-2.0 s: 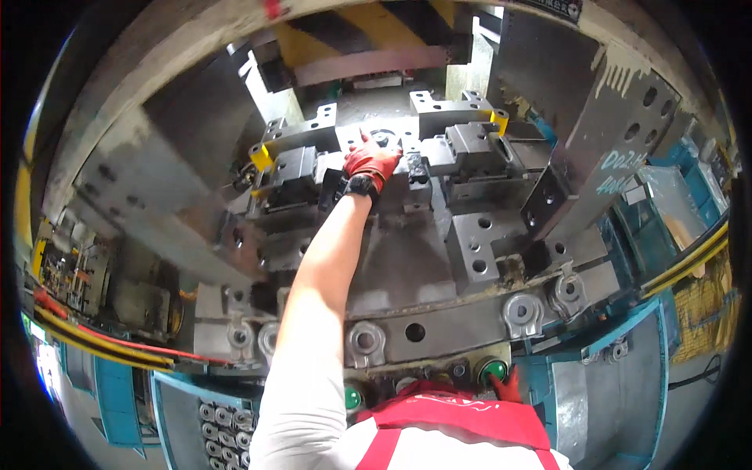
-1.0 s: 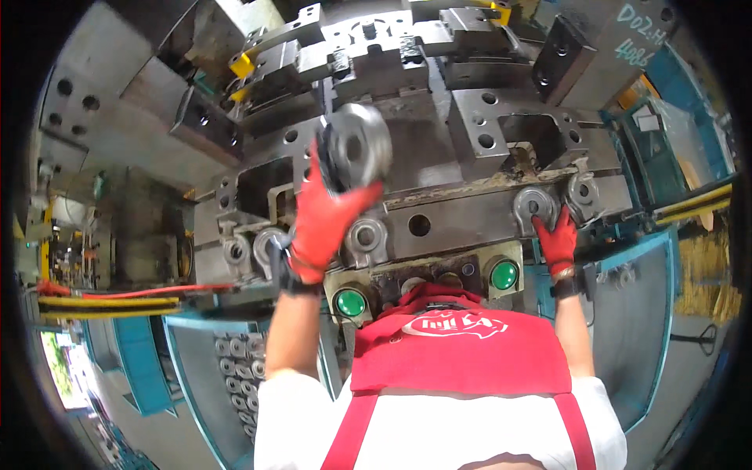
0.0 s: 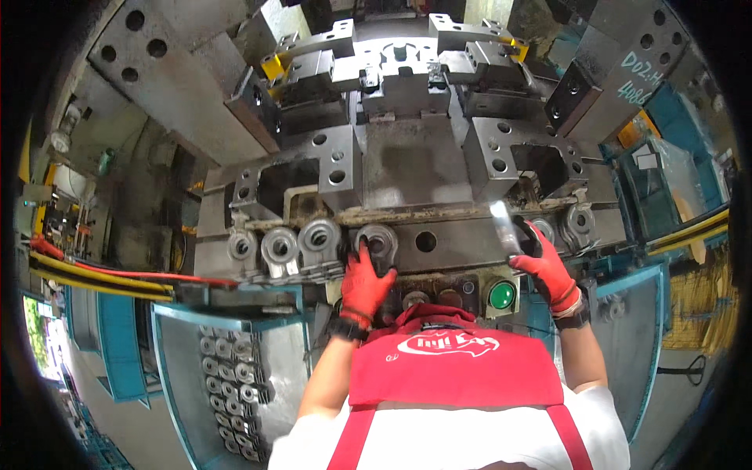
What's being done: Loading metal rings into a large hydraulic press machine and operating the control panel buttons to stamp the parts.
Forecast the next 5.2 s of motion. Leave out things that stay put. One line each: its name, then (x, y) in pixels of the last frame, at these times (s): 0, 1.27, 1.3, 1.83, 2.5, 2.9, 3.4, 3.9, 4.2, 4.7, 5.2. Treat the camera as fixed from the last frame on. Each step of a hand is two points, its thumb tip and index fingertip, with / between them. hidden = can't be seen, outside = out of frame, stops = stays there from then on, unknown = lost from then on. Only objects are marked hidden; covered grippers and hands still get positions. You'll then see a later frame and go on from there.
stamped metal ring: (508, 229) (401, 48) (401, 48) (401, 48) (401, 48) (401, 48) (401, 48) (401, 48) (399, 50) (384, 56) (375, 243)
left hand: (394, 270)/(358, 239) (280, 300)/(266, 296) (280, 301)/(266, 297) (353, 314)/(337, 302) (350, 314)/(332, 306) (351, 313)/(335, 303) (335, 305)/(316, 295) (421, 80)/(380, 50) (421, 59)/(383, 40) (410, 83)/(358, 42) (396, 263)/(350, 229)
right hand: (514, 259)/(517, 218) (380, 85)/(417, 66) (378, 101)/(410, 73) (503, 294)/(528, 286) (495, 296)/(526, 284) (494, 296)/(525, 284) (494, 294)/(524, 282) (498, 294)/(522, 286) (492, 300)/(520, 291) (539, 272)/(544, 264) (522, 257)/(548, 229)

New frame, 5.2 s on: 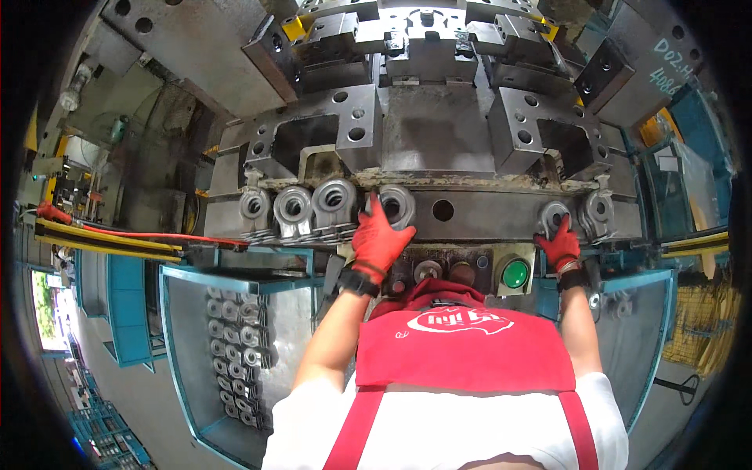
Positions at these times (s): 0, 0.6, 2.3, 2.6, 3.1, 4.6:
stamped metal ring: (556, 219) (521, 195) (426, 19) stops
left hand: (412, 229)/(368, 191) (397, 238)/(368, 207) (322, 277)/(314, 274) (377, 274)/(354, 266) (373, 275)/(342, 268) (449, 42)/(407, 17)
right hand: (538, 239)/(568, 214) (523, 226)/(535, 179) (437, 143)/(452, 100) (529, 244)/(542, 233) (529, 268)/(545, 260) (506, 278)/(533, 273)

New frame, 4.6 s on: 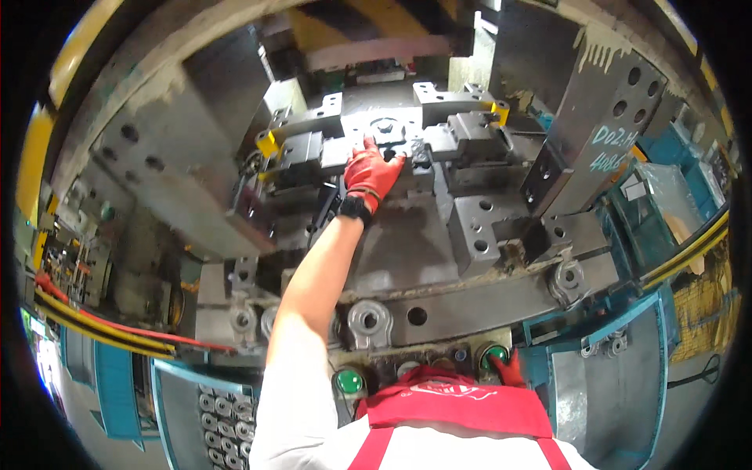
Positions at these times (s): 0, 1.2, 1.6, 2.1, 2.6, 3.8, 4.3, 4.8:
stamped metal ring: (385, 128) (369, 327) (362, 328) (366, 314) (368, 321) stops
stamped metal ring: (569, 278) (564, 272) (557, 277) (503, 289) (489, 293) hidden (398, 133) (385, 129)
left hand: (403, 159)/(363, 137) (391, 352)/(344, 309) (378, 347)/(331, 321) (384, 330)/(342, 306) (380, 355)/(354, 330) (260, 366)/(248, 362) (264, 367)/(249, 365) (352, 382)/(337, 371)
right hand: (489, 360)/(516, 347) (580, 272)/(592, 264) (563, 278)/(568, 272) (500, 308)/(527, 275) (488, 318)/(499, 276) (381, 134)/(405, 123) (363, 160)/(389, 138) (501, 349)/(519, 333)

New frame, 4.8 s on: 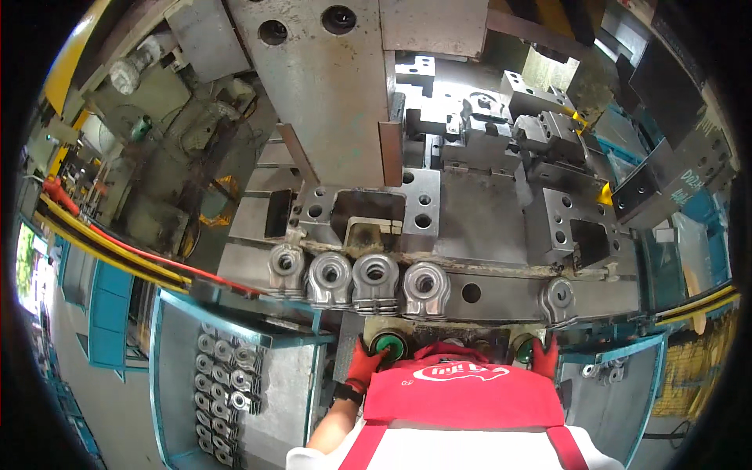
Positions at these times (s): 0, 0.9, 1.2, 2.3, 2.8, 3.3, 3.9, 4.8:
stamped metal ring: (484, 105) (484, 105) (484, 105) (484, 105) (478, 101) (477, 100) (473, 87) (236, 272)
left hand: (382, 349)/(366, 334) (379, 347)/(360, 334) (377, 347)/(357, 333) (503, 136)/(471, 105) (496, 107)/(461, 79) (494, 114)/(461, 81) (493, 105)/(467, 91) (255, 283)/(214, 271)
right hand: (529, 343)/(547, 332) (515, 347)/(543, 336) (514, 347)/(543, 334) (510, 350)/(541, 339) (509, 354)/(536, 341) (532, 350)/(546, 343) (541, 310)/(574, 292) (563, 317)/(584, 281)

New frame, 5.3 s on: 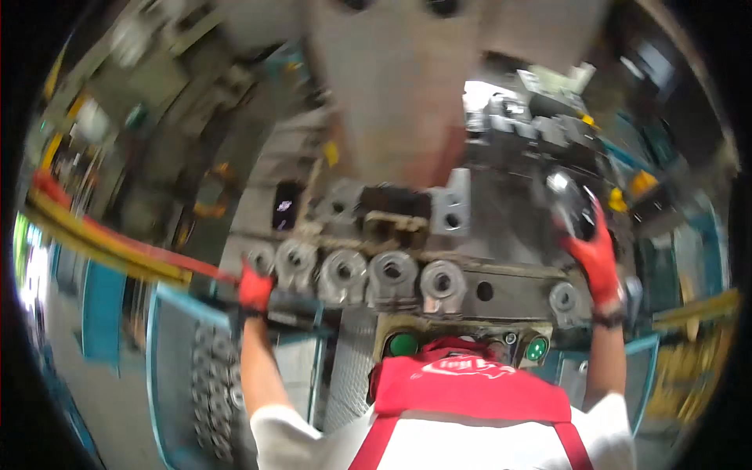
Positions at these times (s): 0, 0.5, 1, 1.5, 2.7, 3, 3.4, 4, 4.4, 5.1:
stamped metal ring: (571, 204) (548, 159) (528, 126) (511, 102) (511, 102) (511, 102) (511, 102) (511, 95) (556, 186) (253, 263)
left hand: (275, 275)/(242, 255) (264, 297)/(238, 294) (290, 336)/(267, 335) (374, 350)/(361, 333) (385, 345)/(367, 332) (396, 347)/(377, 330) (533, 144)/(505, 104) (526, 113)/(491, 70) (546, 230)/(532, 150) (272, 276)/(224, 260)
right hand: (567, 238)/(587, 192) (510, 111)/(539, 99) (486, 114)/(505, 109) (542, 342)/(561, 333) (517, 351)/(545, 344) (516, 351)/(543, 344) (515, 354)/(541, 346) (518, 358)/(540, 350) (556, 316)/(584, 292) (562, 315)/(584, 281)

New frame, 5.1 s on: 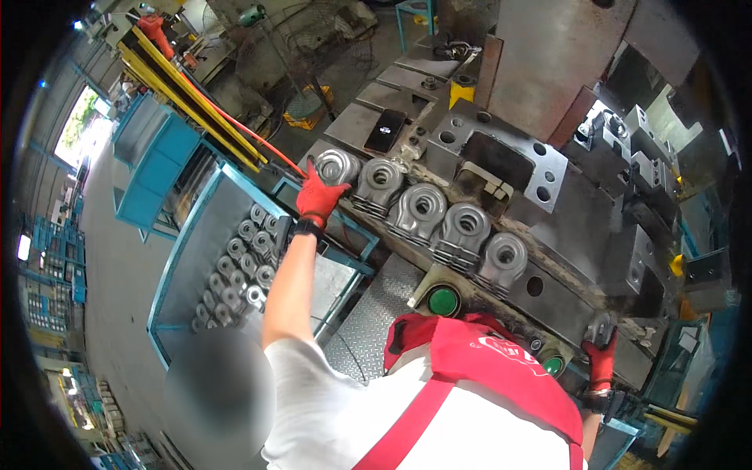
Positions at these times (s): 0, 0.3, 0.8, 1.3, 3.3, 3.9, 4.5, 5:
stamped metal ring: (335, 168) (350, 163) stops
stamped metal ring: (602, 331) (616, 314) (631, 140) hidden hidden (652, 140) (619, 123) (649, 153)
left hand: (348, 188)/(306, 157) (354, 183)/(329, 154) (330, 180)/(302, 168) (334, 229)/(311, 216) (434, 305)/(409, 279) (584, 243)/(586, 205) (620, 142)/(599, 99) (635, 185)/(627, 120)
right hand: (585, 346)/(616, 325) (599, 340)/(628, 304) (616, 156)/(644, 150) (593, 126)/(603, 128) (532, 365)/(555, 372) (536, 363)/(551, 374) (524, 368)/(544, 378) (578, 368)/(584, 366)

